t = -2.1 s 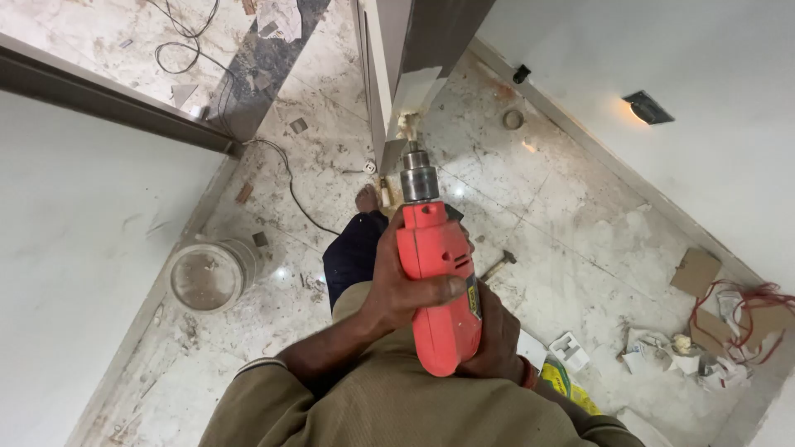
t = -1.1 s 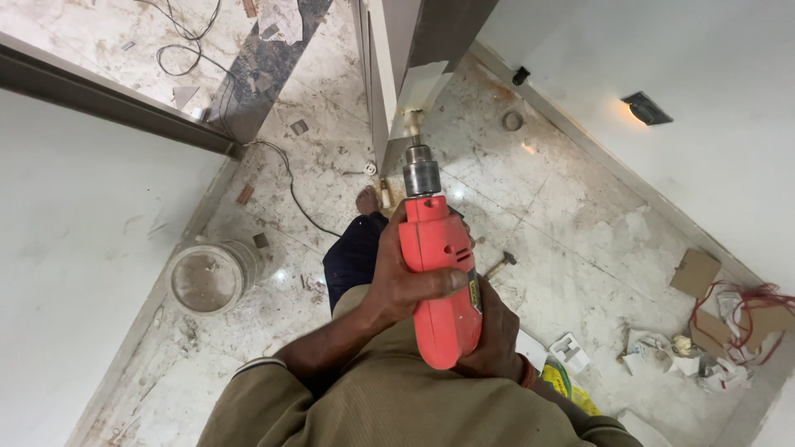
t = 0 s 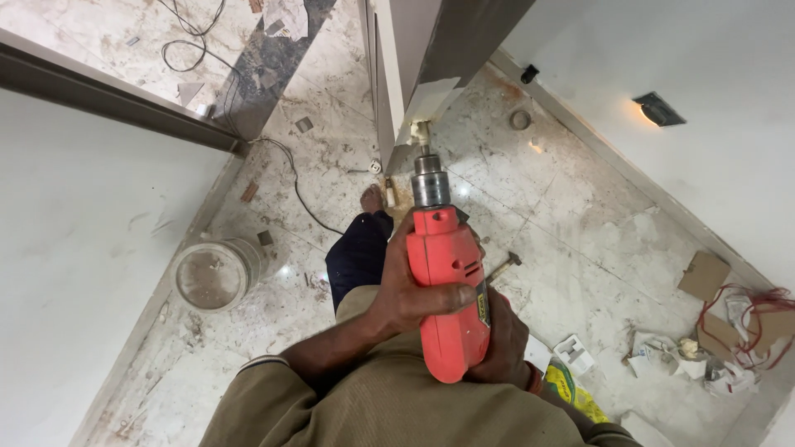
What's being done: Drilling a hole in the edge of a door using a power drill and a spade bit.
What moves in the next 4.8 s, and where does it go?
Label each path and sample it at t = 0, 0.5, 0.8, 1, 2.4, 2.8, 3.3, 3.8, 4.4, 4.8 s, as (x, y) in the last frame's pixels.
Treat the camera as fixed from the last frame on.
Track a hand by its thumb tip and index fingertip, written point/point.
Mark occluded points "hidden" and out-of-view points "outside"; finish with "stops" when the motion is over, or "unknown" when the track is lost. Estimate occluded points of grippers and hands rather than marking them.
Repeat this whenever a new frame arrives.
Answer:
red power drill with spade bit: (447, 278) (445, 282) (450, 279) (451, 282) (448, 265) (462, 233) (463, 236) (457, 204) (469, 172) (456, 225)
left hand: (463, 295)/(458, 232) (464, 301)/(456, 234) (466, 298)/(458, 234) (466, 301)/(462, 237) (465, 278)/(467, 229) (482, 239)/(482, 205) (484, 240)/(478, 200) (476, 201)/(475, 165) (491, 162)/(486, 128) (484, 229)/(478, 195)
right hand: (450, 326)/(490, 285) (444, 331)/(489, 291) (450, 327)/(490, 290) (455, 326)/(497, 295) (437, 330)/(484, 275) (454, 283)/(492, 244) (453, 291)/(488, 242) (450, 258)/(491, 218) (462, 229)/(500, 187) (452, 285)/(489, 237)

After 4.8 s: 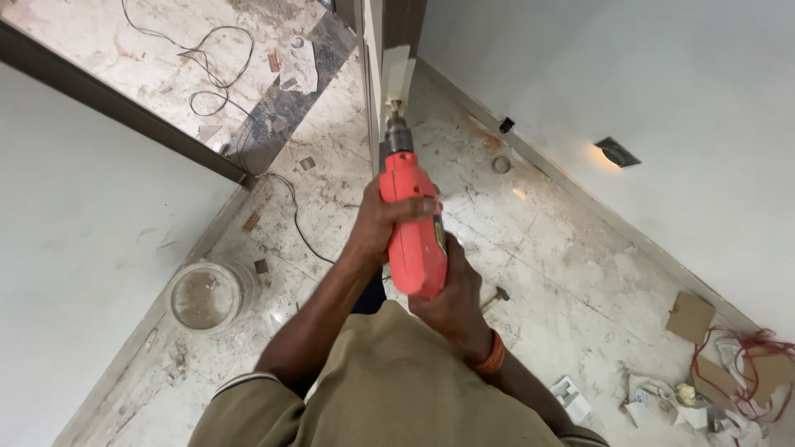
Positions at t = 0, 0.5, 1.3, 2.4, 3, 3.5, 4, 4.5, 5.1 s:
red power drill with spade bit: (412, 216) (422, 250) (416, 222) (430, 254) (493, 315) (503, 355) (513, 390) (510, 381) (483, 363)
left hand: (428, 208)/(427, 188) (438, 246)/(439, 220) (429, 213)/(433, 197) (434, 225)/(440, 213) (443, 223)/(424, 180) (445, 187)/(421, 152) (439, 157)/(417, 105) (429, 134)/(414, 125) (266, 389)/(255, 397)
right hand: (414, 277)/(443, 232) (422, 309)/(455, 261) (419, 275)/(447, 234) (430, 300)/(463, 259) (486, 347)/(503, 335) (486, 381)/(501, 381) (498, 379)/(511, 377) (501, 370)/(512, 369) (477, 379)/(482, 382)

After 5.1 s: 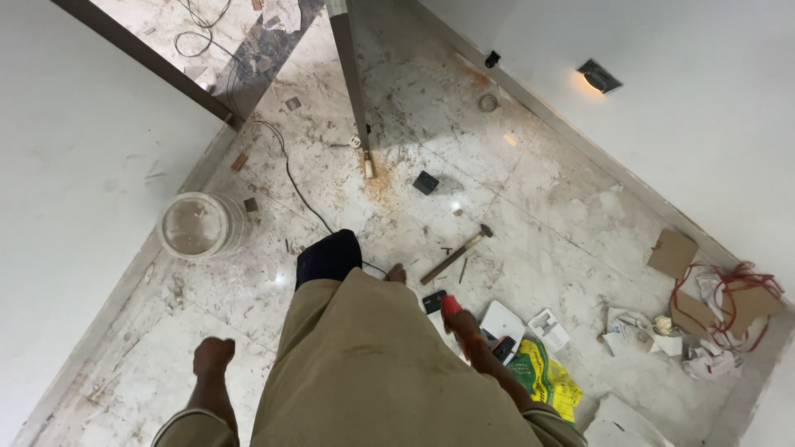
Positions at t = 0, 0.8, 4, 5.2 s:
red power drill with spade bit: (452, 310) (336, 264) (280, 257) (280, 277)
left hand: (232, 340)/(223, 348) (314, 254)/(331, 240) (252, 213)/(255, 218) (251, 230)/(255, 236)
right hand: (445, 325)/(451, 329) (349, 296)/(377, 256) unknown

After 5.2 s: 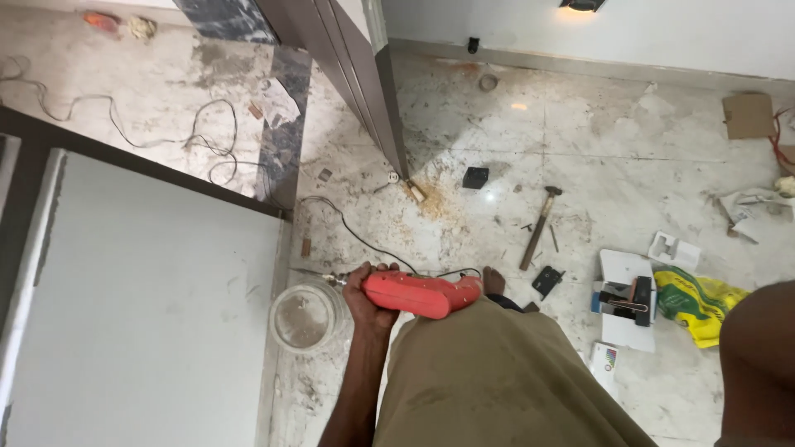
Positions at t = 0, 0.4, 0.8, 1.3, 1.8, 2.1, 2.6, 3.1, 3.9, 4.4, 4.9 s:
red power drill with spade bit: (409, 293) (405, 284) (397, 276) (433, 244) (432, 222) (421, 221) (417, 216) (418, 216) (418, 217) (415, 225) (420, 232)
left hand: (366, 264)/(371, 267) (363, 255)/(369, 259) (358, 248)/(363, 251) (404, 191)/(407, 202) (403, 163)/(402, 169) (392, 157)/(390, 168) (389, 151)/(383, 165) (391, 153)/(385, 165) (391, 154)/(384, 165) (387, 169)/(383, 170) (403, 192)/(399, 191)

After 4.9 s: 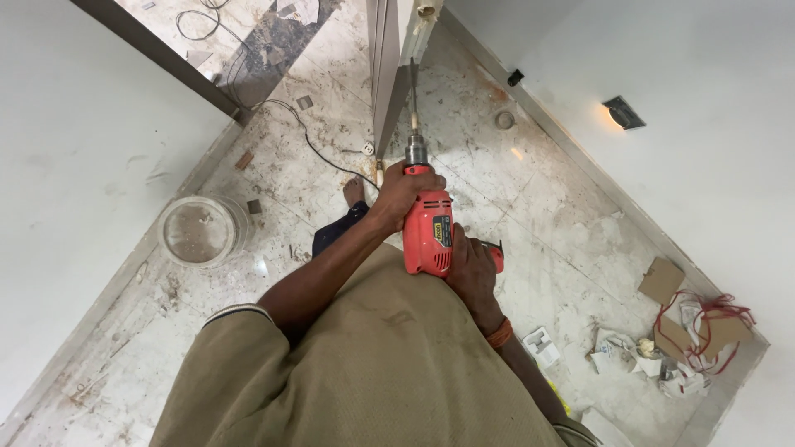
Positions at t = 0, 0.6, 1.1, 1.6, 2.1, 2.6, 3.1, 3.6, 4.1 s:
red power drill with spade bit: (427, 223) (429, 224) (435, 221) (433, 195) (424, 225) (425, 230) stops
left hand: (439, 179)/(434, 176) (439, 182)/(434, 178) (445, 208)/(429, 183) (461, 243)/(411, 179) (443, 274)/(404, 205) (439, 281)/(405, 208) stops
right hand: (442, 251)/(459, 223) (439, 253)/(460, 222) (441, 259)/(462, 225) (417, 250)/(442, 210) (422, 267)/(445, 235) (432, 268)/(453, 238) stops

